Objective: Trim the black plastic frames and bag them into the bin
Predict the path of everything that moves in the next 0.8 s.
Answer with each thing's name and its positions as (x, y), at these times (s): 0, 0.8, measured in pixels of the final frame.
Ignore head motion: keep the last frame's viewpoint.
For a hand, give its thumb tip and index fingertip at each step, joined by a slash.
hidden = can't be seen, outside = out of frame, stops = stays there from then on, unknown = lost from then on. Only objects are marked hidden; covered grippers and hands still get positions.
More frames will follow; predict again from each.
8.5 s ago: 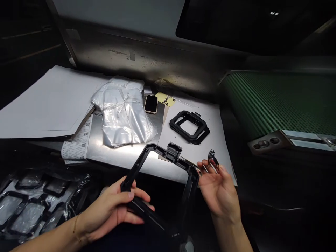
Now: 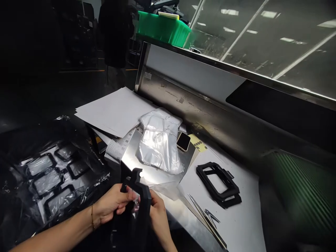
black plastic frame: (134, 206) (9, 226)
clear plastic bag: (158, 194) (62, 184)
left hand: (137, 191)/(132, 199) (34, 181)/(32, 185)
right hand: (138, 195)/(140, 201) (86, 161)/(89, 174)

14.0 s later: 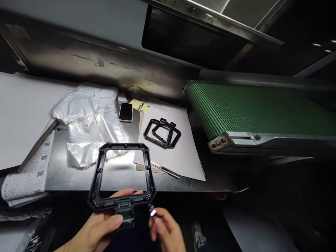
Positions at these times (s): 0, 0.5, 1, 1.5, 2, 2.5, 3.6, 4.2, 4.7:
metal nail clipper: (153, 212) (147, 221) (141, 230) (164, 212) (156, 230) outside hidden (155, 245) (145, 241)
black plastic frame: (123, 176) (117, 172) (117, 168) (132, 188) (134, 208) (131, 212) (135, 206) (135, 203) (137, 207)
left hand: (125, 210)/(134, 191) (128, 193)/(125, 181) (126, 191)/(126, 179) (134, 243)/(139, 205) outside/(141, 227) outside/(138, 230) outside/(142, 230) outside/(143, 229) outside/(143, 229)

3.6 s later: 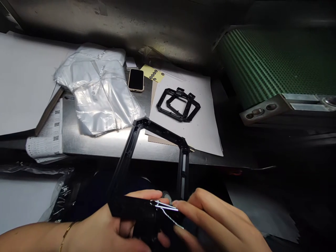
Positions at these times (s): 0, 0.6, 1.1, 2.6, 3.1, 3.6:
metal nail clipper: hidden (167, 205) (162, 203) hidden hidden (138, 180)
black plastic frame: (151, 172) (151, 169) (152, 172) (136, 145) (130, 144) (132, 148)
left hand: outside/(159, 193) (151, 248)/(160, 193) (155, 242)/(159, 193) (137, 186)/(138, 167) (136, 190)/(135, 168) (135, 188)/(134, 168)

